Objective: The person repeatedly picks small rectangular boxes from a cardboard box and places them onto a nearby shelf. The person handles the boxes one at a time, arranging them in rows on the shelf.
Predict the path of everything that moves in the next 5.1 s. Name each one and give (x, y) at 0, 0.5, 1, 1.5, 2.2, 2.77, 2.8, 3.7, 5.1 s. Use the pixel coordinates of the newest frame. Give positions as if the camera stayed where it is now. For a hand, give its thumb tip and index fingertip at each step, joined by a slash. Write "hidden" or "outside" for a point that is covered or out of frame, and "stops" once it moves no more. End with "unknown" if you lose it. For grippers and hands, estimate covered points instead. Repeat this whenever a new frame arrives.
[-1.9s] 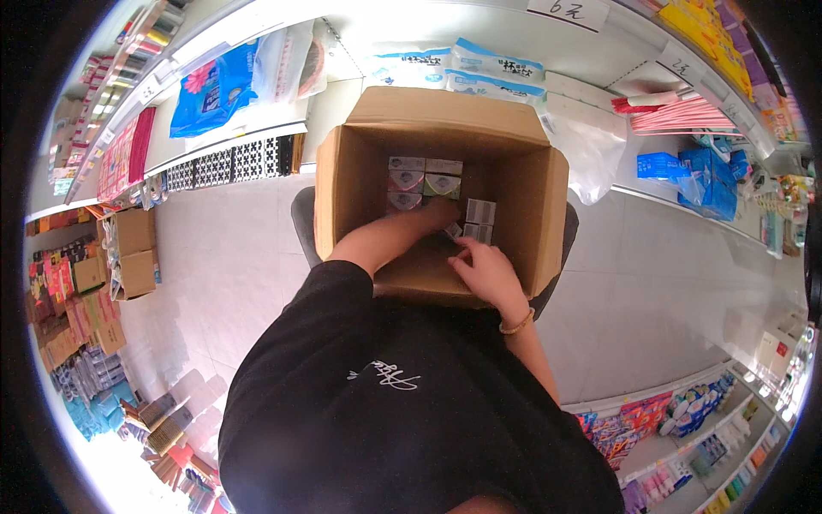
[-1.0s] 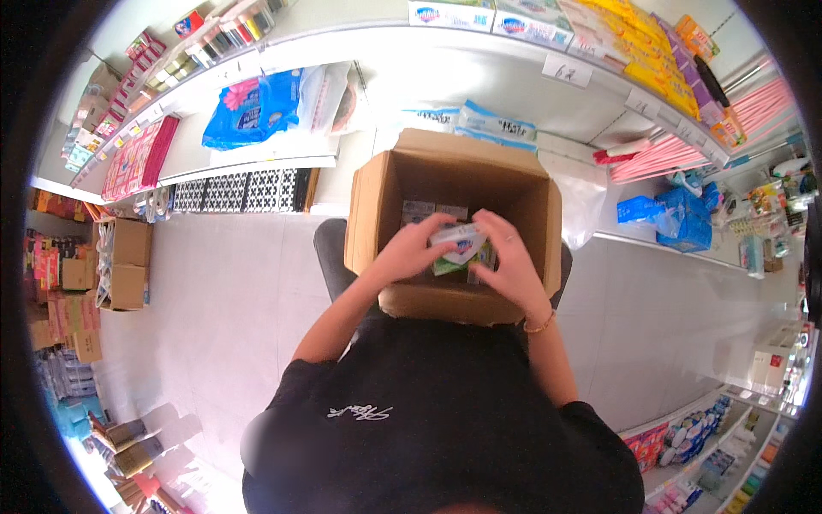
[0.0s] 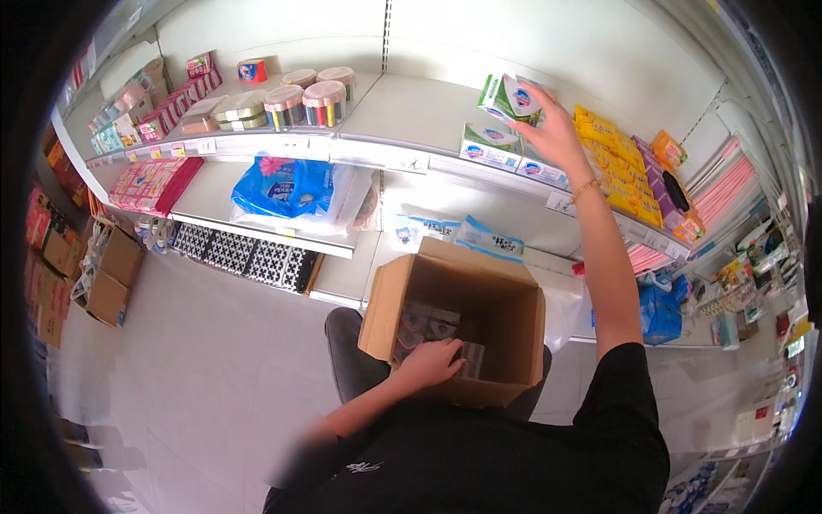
green and white soap box: (510, 99) (488, 118) (485, 124) (487, 118) stops
green and white soap box: (441, 332) (441, 332) (441, 332) (441, 332) (441, 332) (433, 337) (431, 339) (434, 341) (466, 343)
left hand: (464, 361)/(460, 345) (463, 360)/(460, 347) (461, 359)/(459, 345) (458, 360)/(456, 351) (448, 320)/(448, 317) (432, 343)/(430, 338) (430, 344)/(428, 338) (440, 351)/(436, 343) (445, 355)/(452, 322)
right hand: (511, 123)/(521, 86) (495, 128)/(490, 102) (492, 125)/(481, 120) (520, 215)/(505, 202) (467, 369)/(459, 361) (460, 375)/(454, 366) (459, 376)/(453, 367) (456, 371)/(459, 351) (470, 364)/(479, 322)

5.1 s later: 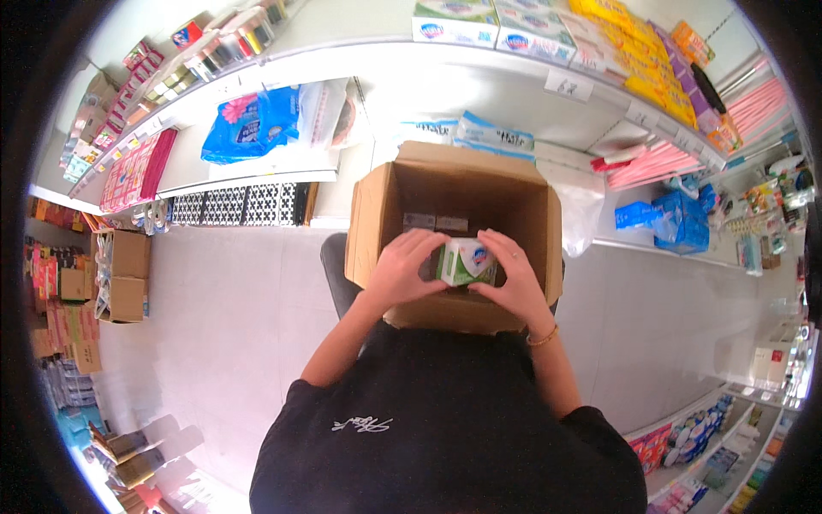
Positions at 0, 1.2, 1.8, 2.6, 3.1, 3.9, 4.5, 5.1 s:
green and white soap box: (467, 262) outside outside hidden hidden hidden hidden hidden
yellow and white soap box: (480, 262) (480, 262) (480, 262) (480, 262) (480, 262) (472, 265) (459, 262) (468, 240)
left hand: (444, 278)/(445, 240) (435, 256)/(438, 249) (436, 257)/(438, 249) (433, 256)/(437, 251) (472, 263)/(478, 256) (458, 278)/(478, 271) (447, 277)/(460, 266) (460, 255)/(471, 243)
right hand: (475, 286)/(479, 237) outside outside (504, 174)/(486, 173) (471, 291)/(463, 295) (466, 294)/(456, 295) (463, 294)/(453, 292) (476, 279)/(499, 237)

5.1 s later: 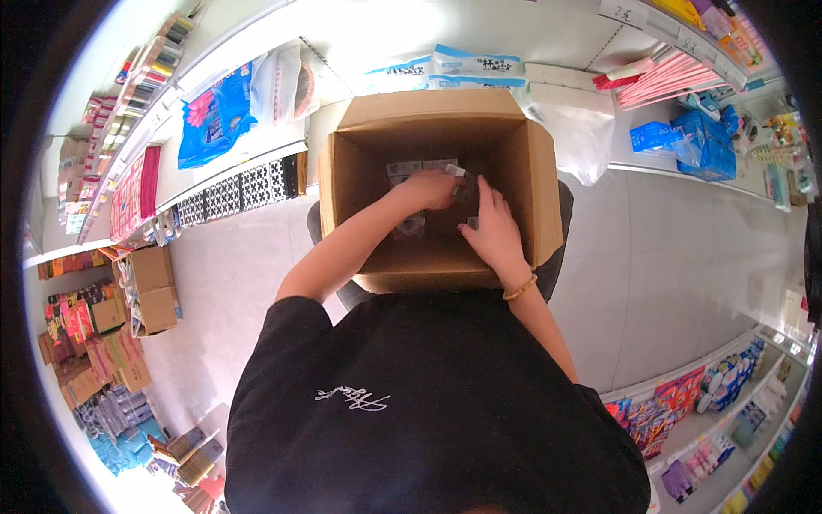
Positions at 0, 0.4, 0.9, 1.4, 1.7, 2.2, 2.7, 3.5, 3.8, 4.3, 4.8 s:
yellow and white soap box: (456, 184) (447, 200) (440, 211) (437, 206) (429, 187) outside outside (242, 11) stops
left hand: (448, 202)/(460, 186) (419, 227)/(432, 189) (420, 195)/(444, 181) (411, 189)/(430, 177) (395, 178)/(410, 158) (478, 242)/(481, 226) (476, 241)/(477, 229) (474, 250)/(472, 245) (463, 214)/(463, 216) (468, 210)/(486, 205) (451, 231)/(476, 228)
right hand: (463, 228)/(482, 178) (449, 229)/(482, 156) (431, 239)/(447, 164) (448, 234)/(442, 184) (446, 213)/(425, 161) (282, 11)/outside outside (447, 173)/(439, 162) (458, 247)/(475, 253) (448, 264)/(466, 265) (448, 265)/(465, 266)

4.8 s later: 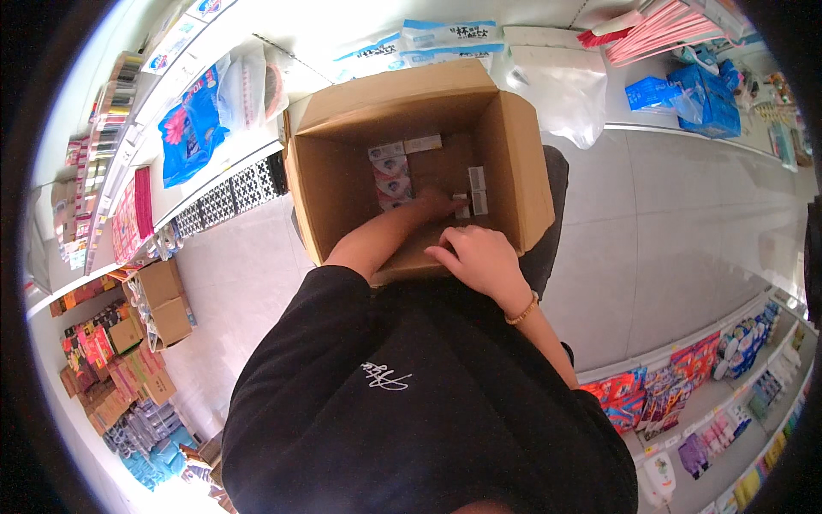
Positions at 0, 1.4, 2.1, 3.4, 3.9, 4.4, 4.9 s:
yellow and white soap box: (461, 206) (397, 203) (369, 195) outside outside hidden hidden
left hand: (445, 207)/(470, 202) (377, 221)/(362, 152) (370, 184)/(381, 150) (401, 211)/(398, 200) (402, 210)/(398, 199) (393, 214)/(391, 201) (461, 179)/(464, 168)
right hand: (431, 251)/(450, 249) (437, 213)/(455, 119) (418, 212)/(395, 135) outside outside (425, 207)/(427, 203) (410, 251)/(427, 251)

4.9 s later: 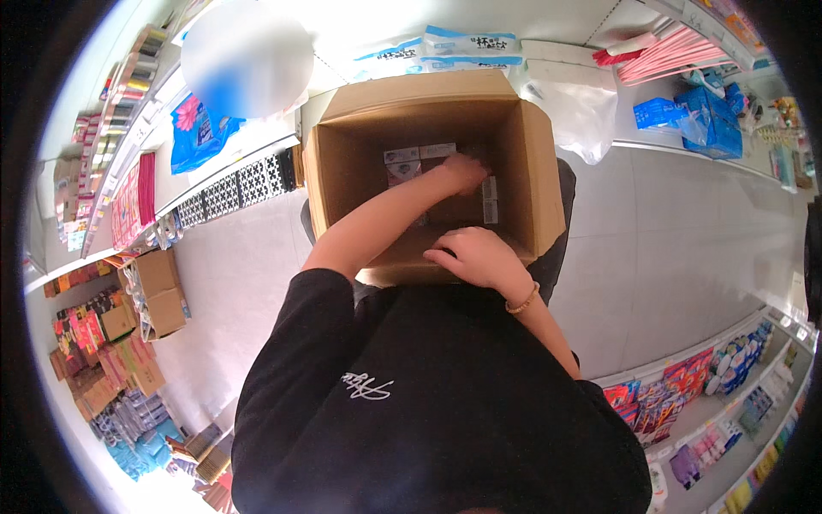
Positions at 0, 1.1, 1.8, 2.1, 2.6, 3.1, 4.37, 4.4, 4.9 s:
yellow and white soap box: (489, 188) (489, 188) (478, 188) (476, 187) (475, 188) (454, 167) (371, 199) (373, 202) outside
left hand: (475, 188)/(478, 176) (479, 202)/(491, 192) (472, 205)/(487, 195) (468, 211)/(484, 192) (471, 215)/(482, 191) (436, 186)/(459, 181) (357, 190)/(414, 146) (360, 193)/(414, 147) (438, 179)/(462, 172)
right hand: (427, 255)/(442, 256) (428, 254)/(444, 247) (431, 254)/(436, 239) (431, 252)/(433, 236) (428, 252)/(432, 235) (453, 211)/(468, 167) (426, 218)/(417, 157) (425, 218)/(409, 163) unknown

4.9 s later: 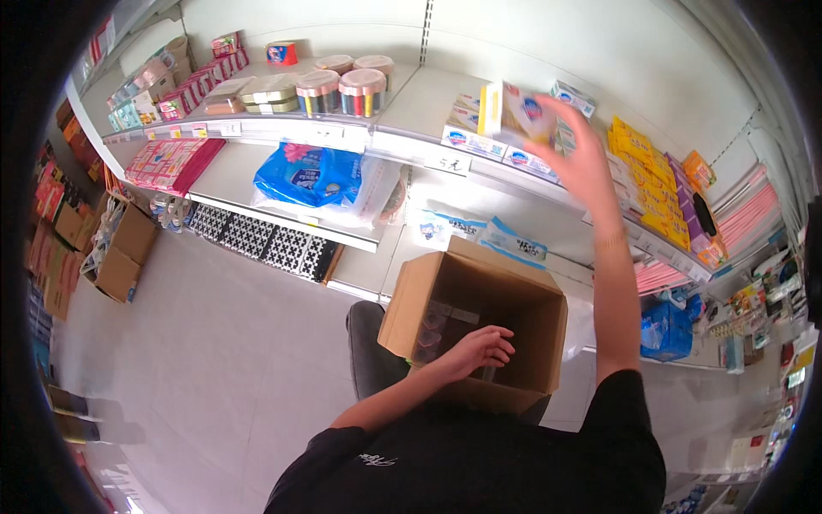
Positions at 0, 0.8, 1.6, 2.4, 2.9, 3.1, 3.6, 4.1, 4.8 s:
yellow and white soap box: (516, 113) (483, 91) (485, 100) hidden hidden hidden hidden hidden hidden
yellow and white soap box: (488, 374) (488, 374) (488, 374) (488, 374) (471, 377) (471, 376) (475, 352) (493, 343) (499, 325)
left hand: (496, 333)/(510, 334) (499, 337)/(509, 337) (480, 327)/(479, 316) (473, 365)/(477, 363) (460, 380)/(468, 382) (459, 381)/(471, 378) (461, 359)/(470, 362) (442, 344)/(466, 337) (474, 314)/(503, 306)
right hand: (525, 147)/(537, 100) (487, 102)/(485, 86) (519, 267)/(510, 254) (463, 397)/(472, 384) (464, 397)/(470, 384) (468, 392)/(476, 381) (487, 371)/(496, 347) (485, 369)/(513, 319) (481, 351)/(522, 296)

